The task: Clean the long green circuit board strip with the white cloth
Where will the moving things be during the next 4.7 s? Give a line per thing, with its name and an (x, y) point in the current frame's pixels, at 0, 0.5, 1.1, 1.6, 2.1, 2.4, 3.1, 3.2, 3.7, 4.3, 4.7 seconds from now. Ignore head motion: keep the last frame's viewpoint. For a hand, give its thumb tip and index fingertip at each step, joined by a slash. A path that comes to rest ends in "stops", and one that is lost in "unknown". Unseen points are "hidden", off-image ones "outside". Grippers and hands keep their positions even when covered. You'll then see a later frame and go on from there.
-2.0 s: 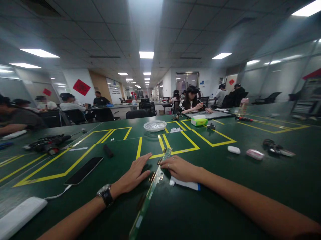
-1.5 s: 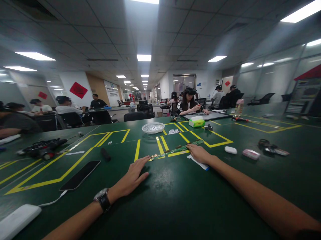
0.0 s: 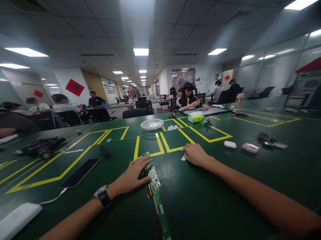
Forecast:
long green circuit board strip: (155, 190) (156, 192) (156, 194) (151, 194) (149, 193) (151, 190) (173, 152) (173, 151) (172, 152) (152, 191) (152, 190)
white ribbon-like strip with blue tip: (184, 157) (167, 181) (168, 182) (167, 183) (166, 185) (199, 162) (199, 162) (199, 162) (199, 162) (199, 162) (179, 160)
left hand: (150, 179)/(152, 161) (150, 178)/(153, 166) (150, 179)/(153, 166) (151, 179)/(153, 167) (150, 180)/(153, 163) (148, 175)/(151, 157) (148, 170)/(152, 159) (148, 170)/(152, 159) (145, 166)/(149, 158) (150, 179)/(154, 164) (150, 178)/(153, 161)
right hand: (187, 153)/(187, 152) (166, 179)/(156, 173) (166, 180)/(156, 174) (165, 181)/(153, 175) (162, 180)/(151, 178) (160, 180)/(149, 178) (183, 149)/(182, 146) (183, 149)/(182, 145) (180, 149)/(180, 150) (170, 162)/(166, 160) (180, 157)/(177, 156)

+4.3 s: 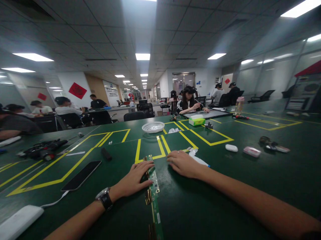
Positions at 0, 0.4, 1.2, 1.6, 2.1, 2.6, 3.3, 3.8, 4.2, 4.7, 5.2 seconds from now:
long green circuit board strip: (154, 193) (154, 193) (154, 195) (152, 196) (151, 195) (159, 186) (172, 153) (173, 153) (160, 174) (152, 193) (152, 193)
white ribbon-like strip with blue tip: (198, 159) (181, 163) (167, 185) (167, 187) (170, 186) (193, 160) (193, 160) (193, 160) (193, 160) (193, 160) (175, 176)
left hand: (152, 181)/(155, 166) (152, 180)/(155, 164) (152, 181)/(155, 166) (152, 182)/(155, 164) (151, 182)/(154, 162) (149, 173)/(151, 156) (149, 172)/(152, 159) (150, 173)/(153, 160) (150, 172)/(153, 161) (152, 182)/(155, 166) (152, 183)/(155, 165)
right hand: (171, 165)/(168, 163) (181, 160)/(178, 158) (167, 182)/(159, 178) (165, 182)/(156, 181) (166, 178)/(154, 179) (171, 168)/(160, 168) (182, 151)/(181, 146) (183, 147)/(181, 147) (170, 163)/(167, 159) (173, 163)/(167, 164) (175, 168)/(167, 169)

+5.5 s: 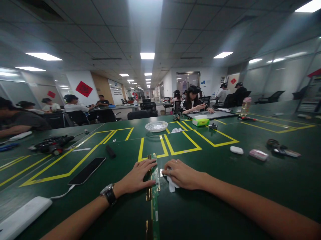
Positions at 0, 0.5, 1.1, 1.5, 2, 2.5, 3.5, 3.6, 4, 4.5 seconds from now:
long green circuit board strip: (155, 191) (155, 191) (153, 193) (153, 192) (157, 185) (176, 152) (177, 153) (173, 157) (156, 192) (157, 187)
white ribbon-like strip with blue tip: (173, 184) (169, 185) (172, 185) (175, 186) (204, 163) (204, 163) (204, 163) (204, 163) (204, 163) (190, 161)
left hand: (155, 182)/(158, 164) (156, 182)/(158, 164) (156, 183)/(159, 164) (154, 184)/(158, 163) (150, 167)/(154, 155) (150, 166)/(153, 156) (151, 168)/(154, 158) (151, 168)/(154, 158) (156, 186)/(161, 167) (155, 178)/(158, 163)
right hand: (169, 177)/(162, 175) (168, 178)/(160, 176) (172, 176)/(158, 178) (171, 175)/(160, 179) (170, 174)/(157, 175) (192, 150)/(186, 147) (191, 149)/(186, 149) (188, 153)/(182, 153) (170, 186)/(155, 185) (189, 156)/(184, 157)

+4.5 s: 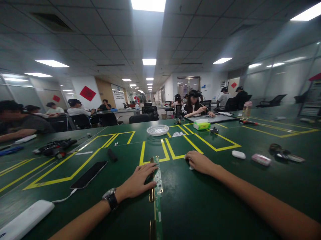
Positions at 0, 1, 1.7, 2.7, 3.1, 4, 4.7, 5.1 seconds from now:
long green circuit board strip: (158, 193) (155, 196) (155, 196) (154, 198) (154, 189) (178, 159) (176, 162) (159, 196)
white ribbon-like strip with blue tip: (191, 166) (174, 188) (174, 187) (203, 170) stops
left hand: (156, 182)/(159, 168) (157, 183)/(161, 168) (158, 184)/(161, 168) (157, 186)/(161, 166) (154, 175)/(156, 160) unknown
right hand: (191, 161)/(186, 162) (173, 179)/(161, 181) (173, 179)/(160, 181) (169, 179)/(159, 180) (173, 172)/(163, 171) (188, 156)/(187, 152) (188, 156)/(184, 155) (168, 190)/(156, 186)

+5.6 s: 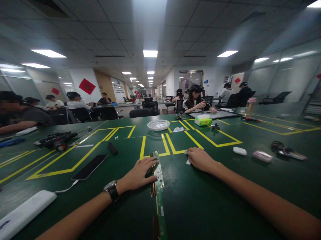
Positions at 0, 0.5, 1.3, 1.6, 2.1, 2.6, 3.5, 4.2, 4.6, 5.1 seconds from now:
long green circuit board strip: (159, 189) (159, 189) (159, 190) (159, 190) (159, 190) (159, 190) (155, 191) (171, 159) (179, 151) (180, 151)
white ribbon-like strip with blue tip: (189, 160) (172, 182) (173, 182) (174, 182) (173, 183) (172, 183) (175, 183) (206, 164) stops
left hand: (157, 177)/(160, 162) (157, 176)/(160, 162) (157, 176)/(160, 163) (157, 176)/(160, 163) (157, 177)/(160, 163) (157, 177)/(160, 163) (158, 179)/(161, 164) (152, 163)/(155, 154) (153, 166)/(156, 156) (154, 166)/(158, 158)
right hand: (188, 157)/(185, 157) (172, 176)/(164, 173) (172, 178)/(163, 174) (173, 177)/(163, 174) (172, 177)/(163, 174) (172, 178)/(163, 173) (172, 177)/(161, 177) (188, 154)/(181, 150) (191, 149)/(188, 146) (190, 149)/(188, 145)

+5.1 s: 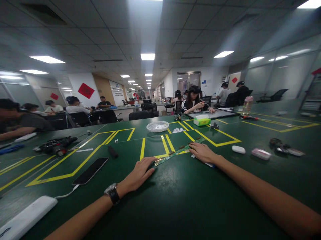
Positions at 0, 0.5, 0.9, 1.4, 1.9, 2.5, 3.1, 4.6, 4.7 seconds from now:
long green circuit board strip: (179, 152) (178, 154) (159, 191) stops
white ribbon-like strip with blue tip: (206, 163) (206, 163) (206, 163) (191, 163) (174, 182) (174, 183) (173, 184) (185, 189) (185, 189)
left hand: (154, 168)/(158, 160) (153, 167)/(156, 158) (158, 182)/(161, 165) (158, 180)/(160, 165) (158, 179)/(161, 165) stops
right hand: (189, 150)/(188, 147) (187, 151)/(185, 150) (168, 190)/(157, 179) (188, 158)/(186, 160) (173, 176)/(166, 175) (172, 177)/(165, 174) (171, 179)/(165, 176) (173, 174)/(161, 174) (171, 177)/(158, 177)

